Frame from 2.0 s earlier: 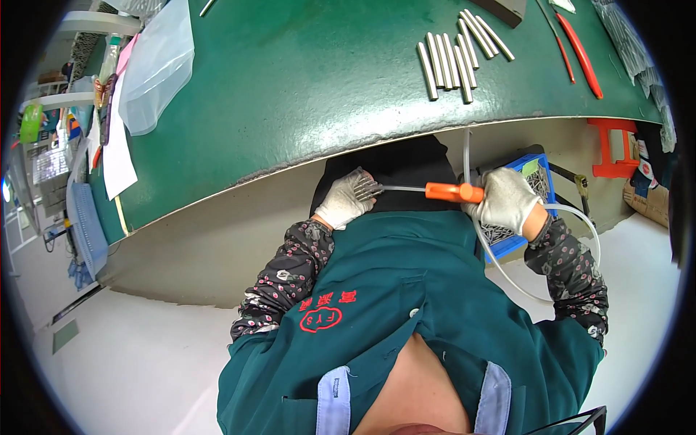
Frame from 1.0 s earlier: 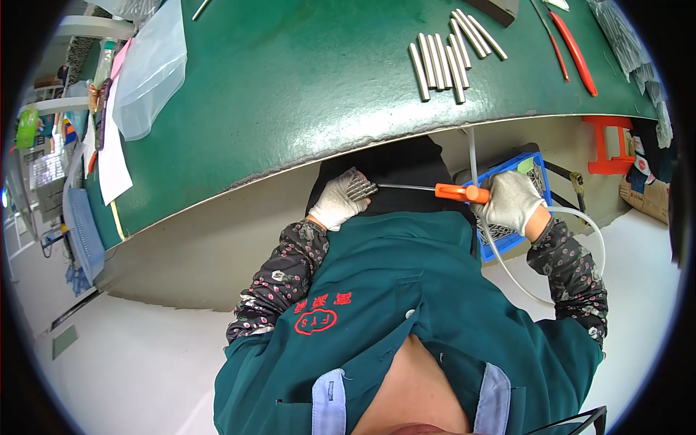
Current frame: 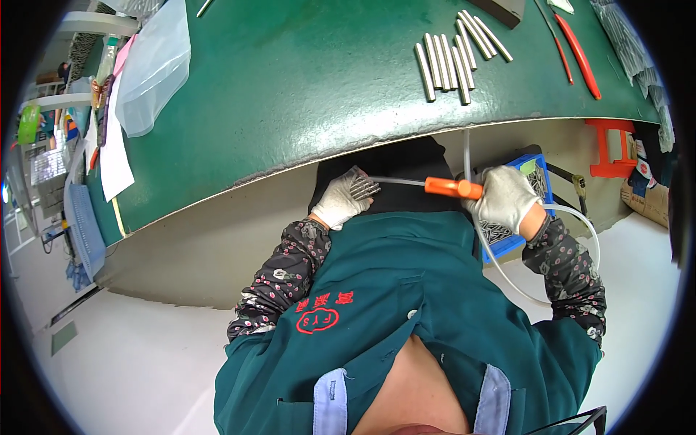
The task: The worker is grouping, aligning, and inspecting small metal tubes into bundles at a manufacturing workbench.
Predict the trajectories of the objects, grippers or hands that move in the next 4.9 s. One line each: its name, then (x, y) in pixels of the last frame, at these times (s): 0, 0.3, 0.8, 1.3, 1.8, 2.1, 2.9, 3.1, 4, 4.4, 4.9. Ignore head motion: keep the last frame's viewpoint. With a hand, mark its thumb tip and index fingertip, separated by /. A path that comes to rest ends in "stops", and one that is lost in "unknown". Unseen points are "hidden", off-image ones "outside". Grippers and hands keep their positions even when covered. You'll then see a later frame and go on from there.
orange air blow gun with hose: (454, 188) (458, 189) (450, 193) (503, 205) (627, 200) (644, 257) (498, 183) (585, 171) (546, 170) (540, 144) (555, 172)
bundle of small metal tubes: (362, 186) (362, 184) (361, 186) (363, 187) (358, 182) (359, 179) (366, 178) (362, 181) (486, 194) (498, 206) (493, 222)
left hand: (373, 203)/(370, 182) (372, 203)/(368, 182) (371, 204)/(368, 184) (370, 201)/(365, 184) (368, 197)/(363, 181) (368, 196)/(363, 179) (372, 195)/(366, 176) (370, 196)/(364, 177) (475, 210)/(490, 188) (487, 219)/(502, 196) (483, 226)/(499, 217)
right hand: (470, 201)/(485, 197) (472, 206)/(488, 203) (468, 201)/(484, 199) (502, 206)/(499, 189) (616, 176)/(613, 173) (649, 256)/(650, 221) (493, 180)/(498, 143) (556, 153)/(562, 133) (505, 210)/(502, 200) (556, 212)/(557, 211) (519, 232)/(522, 221)

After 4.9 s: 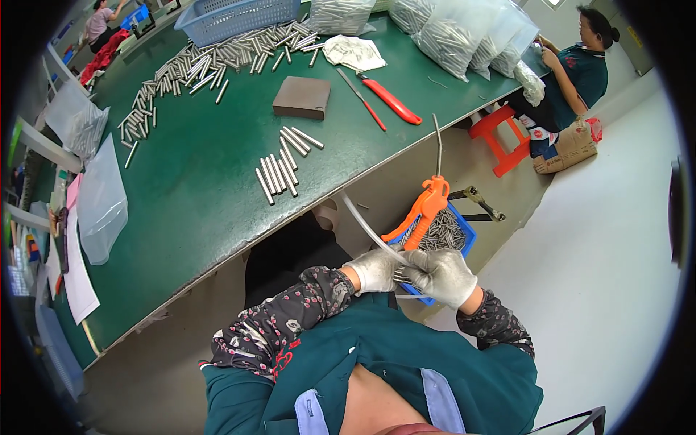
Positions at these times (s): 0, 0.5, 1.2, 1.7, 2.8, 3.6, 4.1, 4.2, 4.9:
orange air blow gun with hose: (431, 203) (419, 227) (425, 235) (420, 236) (362, 261) (358, 262) (365, 270) (363, 262) (448, 183)
bundle of small metal tubes: (400, 273) (396, 294) (400, 306) hidden (291, 286) stops
left hand: (393, 281)/(404, 267) (394, 292)/(403, 286) (397, 320)/(413, 301) (362, 287)/(367, 264) (299, 295)/(294, 283) stops
right hand: (412, 269)/(411, 259) (464, 195)/(467, 188) (453, 201)/(457, 187) (395, 262)/(388, 232) (376, 276)/(388, 266) (372, 274)/(389, 265) (379, 280)/(396, 270) (373, 280)/(391, 270) (429, 217)/(424, 199)

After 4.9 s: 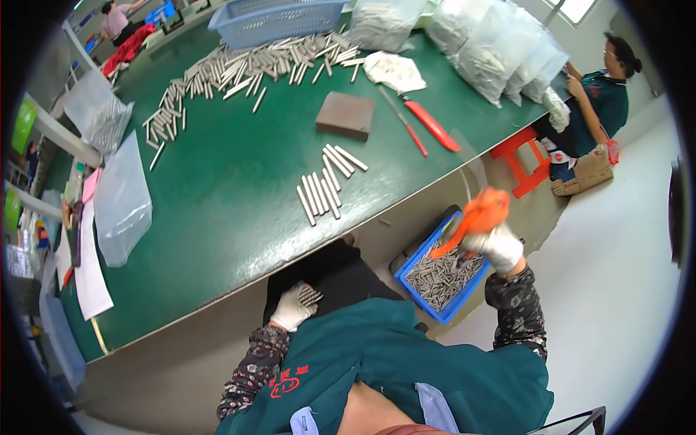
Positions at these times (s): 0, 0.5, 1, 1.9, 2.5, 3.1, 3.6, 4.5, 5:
orange air blow gun with hose: (485, 212) (472, 91) (457, 99) (462, 98) stops
bundle of small metal tubes: (309, 296) (308, 290) (307, 289) (243, 220) (235, 225) (236, 216) (238, 221) (237, 216) (237, 222)
left hand: (317, 307)/(312, 295) (316, 303)/(310, 289) (315, 303)/(309, 288) (270, 235)/(251, 204) (263, 237)/(243, 204) (264, 232)/(231, 177) (269, 237)/(196, 176) (264, 230)/(200, 171) (260, 239)/(207, 173)
right hand: (463, 242)/(459, 224) (465, 103)/(475, 99) (463, 106)/(470, 99) (241, 236)/(242, 202) (248, 238)/(240, 205) (244, 228)/(240, 200) (249, 232)/(242, 203) (250, 230)/(243, 205) (257, 226)/(247, 204)

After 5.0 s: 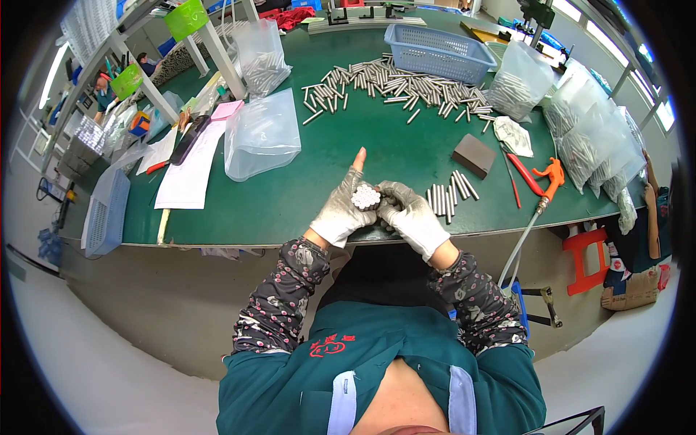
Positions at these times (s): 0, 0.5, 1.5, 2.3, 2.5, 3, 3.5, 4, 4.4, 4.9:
bundle of small metal tubes: (365, 198) (366, 202) (356, 200) (385, 188) (371, 249) (385, 286) (384, 288) (383, 287) (384, 290) (384, 293)
left hand: (378, 219)/(359, 150) (375, 226)/(363, 155) (344, 222)/(341, 185) (332, 214)/(326, 185) (382, 288)/(371, 196) (398, 304)/(390, 267) (399, 300)/(389, 274) (398, 296)/(392, 280) (396, 300)/(391, 283) (400, 304)/(392, 287)
right hand: (381, 208)/(378, 189) (381, 214)/(378, 196) (349, 202)/(356, 197) (388, 165)/(384, 171) (368, 223)/(358, 228) (378, 279)/(371, 279) (379, 281)/(369, 279) (380, 281)/(364, 281) (380, 279)/(374, 278) (382, 281)/(376, 278)

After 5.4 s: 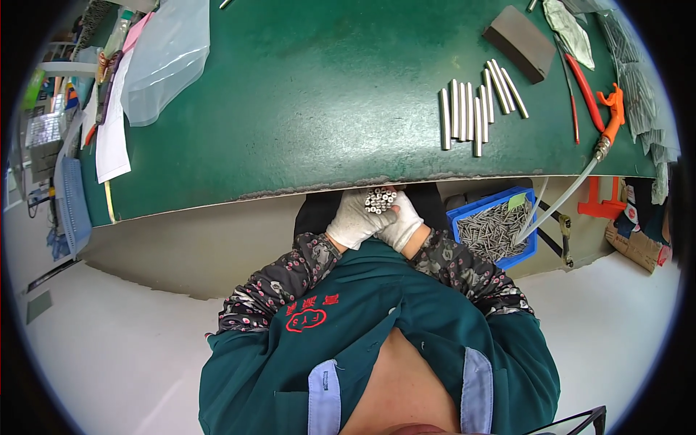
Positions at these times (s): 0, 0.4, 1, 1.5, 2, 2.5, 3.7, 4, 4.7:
orange air blow gun with hose: (616, 110) (616, 110) (616, 110) (616, 110) (641, 132) (505, 264) (459, 229) (462, 228) (470, 230)
bundle of small metal tubes: (380, 201) (361, 188) (387, 208) (354, 185) (357, 189) (372, 198) (376, 209) stops
left hand: (399, 213)/(394, 195) (384, 195)/(373, 178) (396, 216)/(394, 198) (367, 198)/(360, 182) (372, 202)/(367, 191) (382, 214)/(379, 195) (378, 222)/(379, 207) stops
right hand: (380, 185)/(367, 183) (391, 170)/(360, 171) (400, 179)/(380, 180) (613, 136)/(610, 142) (624, 146)/(619, 135) (498, 309)/(473, 287) (461, 250)/(484, 241) (465, 246)/(487, 240) (468, 256)/(488, 249)

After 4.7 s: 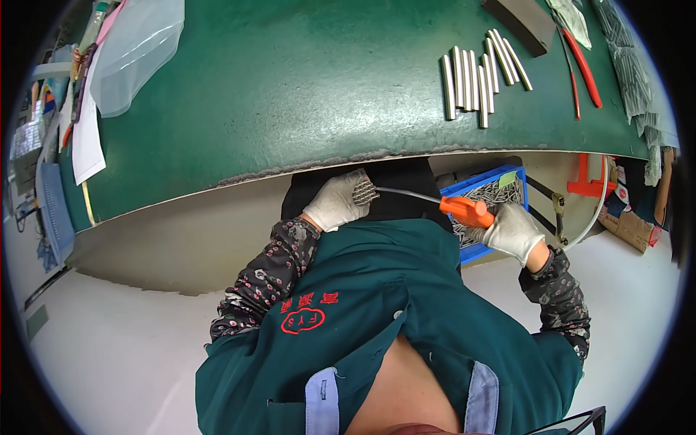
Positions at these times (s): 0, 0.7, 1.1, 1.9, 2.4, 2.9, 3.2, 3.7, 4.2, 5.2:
orange air blow gun with hose: (468, 212) (466, 214) (463, 221) (494, 209) (481, 213) (610, 179) (617, 92) (594, 69) (607, 78) (611, 78)
bundle of small metal tubes: (364, 192) (362, 194) (363, 194) (362, 194) (360, 191) (354, 190) (356, 185) (364, 177) (185, 133) (166, 27)
left hand: (369, 207)/(369, 191) (367, 209)/(368, 193) (368, 210)/(368, 192) (365, 210)/(366, 192) (365, 207)/(364, 191) (360, 204)/(357, 188) (362, 201)/(358, 185) (371, 196)/(368, 181) (190, 122)/(184, 110) (143, 17)/(146, 10)
right hand: (465, 238)/(485, 231) (464, 239)/(485, 232) (461, 246)/(484, 238) (493, 232)/(511, 230) (484, 234)/(492, 234) (588, 202)/(581, 189) (608, 95)/(607, 101) (590, 81)/(596, 78) (615, 77)/(624, 63) (573, 97)/(569, 87)

